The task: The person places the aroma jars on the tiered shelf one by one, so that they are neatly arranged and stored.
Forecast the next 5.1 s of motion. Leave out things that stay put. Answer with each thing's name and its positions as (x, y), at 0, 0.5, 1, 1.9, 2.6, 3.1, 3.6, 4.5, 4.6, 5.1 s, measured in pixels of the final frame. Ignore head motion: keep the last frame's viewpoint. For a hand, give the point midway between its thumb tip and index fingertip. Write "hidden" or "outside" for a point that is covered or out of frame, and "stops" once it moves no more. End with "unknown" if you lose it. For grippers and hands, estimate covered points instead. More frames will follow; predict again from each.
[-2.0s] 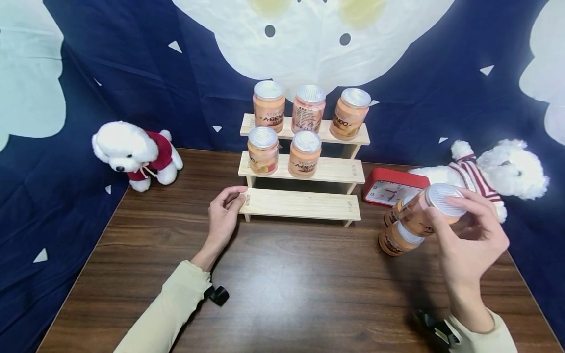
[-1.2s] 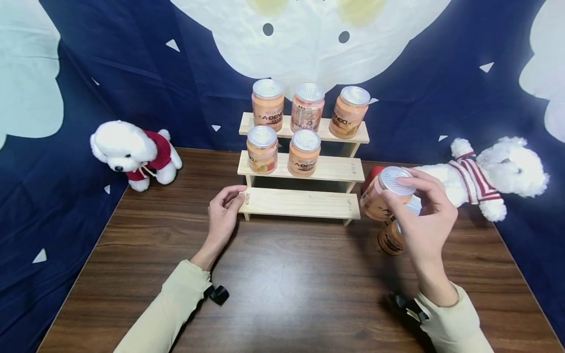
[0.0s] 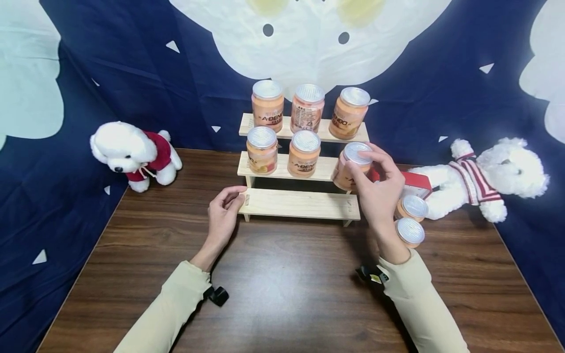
right hand: (348, 156) (344, 152) (344, 153) (344, 153) (351, 157) (371, 170) (392, 194) (418, 219) (418, 221) (407, 229)

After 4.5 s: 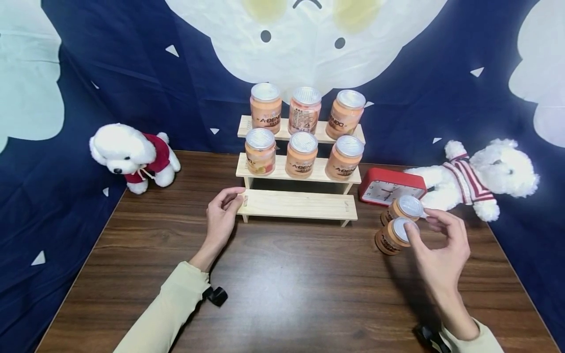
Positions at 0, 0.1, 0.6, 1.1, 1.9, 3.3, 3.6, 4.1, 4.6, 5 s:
orange aroma jar with silver lid: (395, 236) (395, 236) (396, 236) (397, 236) (395, 237) (377, 220) (364, 217) (341, 214) (325, 207) (312, 208)
right hand: (413, 217) (413, 220) (403, 228) (396, 233) (395, 234) (378, 217) (363, 211) (336, 209) (319, 203) (304, 204)

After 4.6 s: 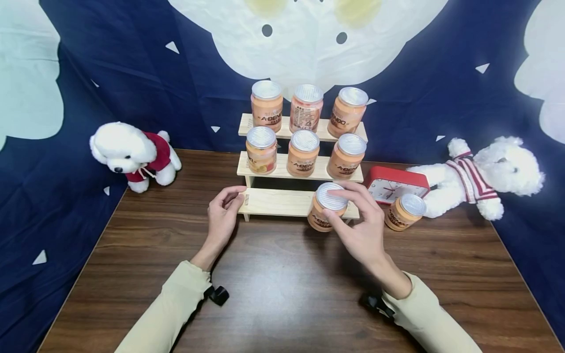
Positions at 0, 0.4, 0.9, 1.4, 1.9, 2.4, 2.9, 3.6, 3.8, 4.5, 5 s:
orange aroma jar with silver lid: (327, 207) (313, 207) (295, 204) (286, 201) (284, 199) (281, 193) stops
right hand: (321, 202) (306, 203) (286, 200) (275, 201) (279, 202) (274, 194) (274, 192) (281, 190) (287, 190) (321, 192) (340, 200)

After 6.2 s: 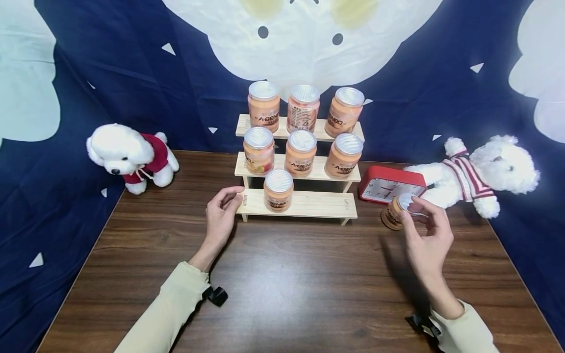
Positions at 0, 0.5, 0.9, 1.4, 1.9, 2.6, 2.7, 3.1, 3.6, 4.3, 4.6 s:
orange aroma jar with silver lid: (401, 212) (401, 212) (401, 212) (401, 211) (401, 211) (396, 213) (396, 212) (393, 209) (377, 209) (351, 206) (340, 206)
right hand: (404, 206) (407, 206) (402, 206) (402, 206) (402, 206) (400, 207) (399, 208) (397, 208) (381, 207) (350, 204) (336, 204)

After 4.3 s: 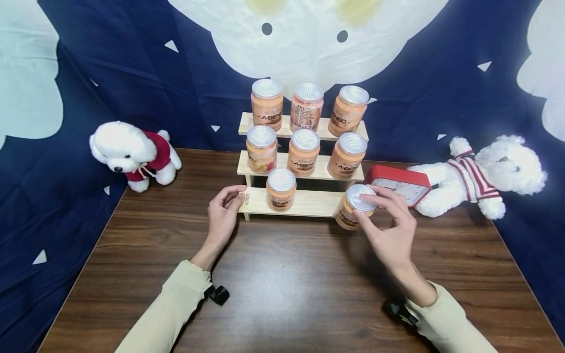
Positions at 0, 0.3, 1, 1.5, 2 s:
orange aroma jar with silver lid: (355, 207) (344, 206) (330, 199) (326, 196) (323, 193)
right hand: (353, 204) (339, 204) (325, 198) (319, 194) (318, 190)

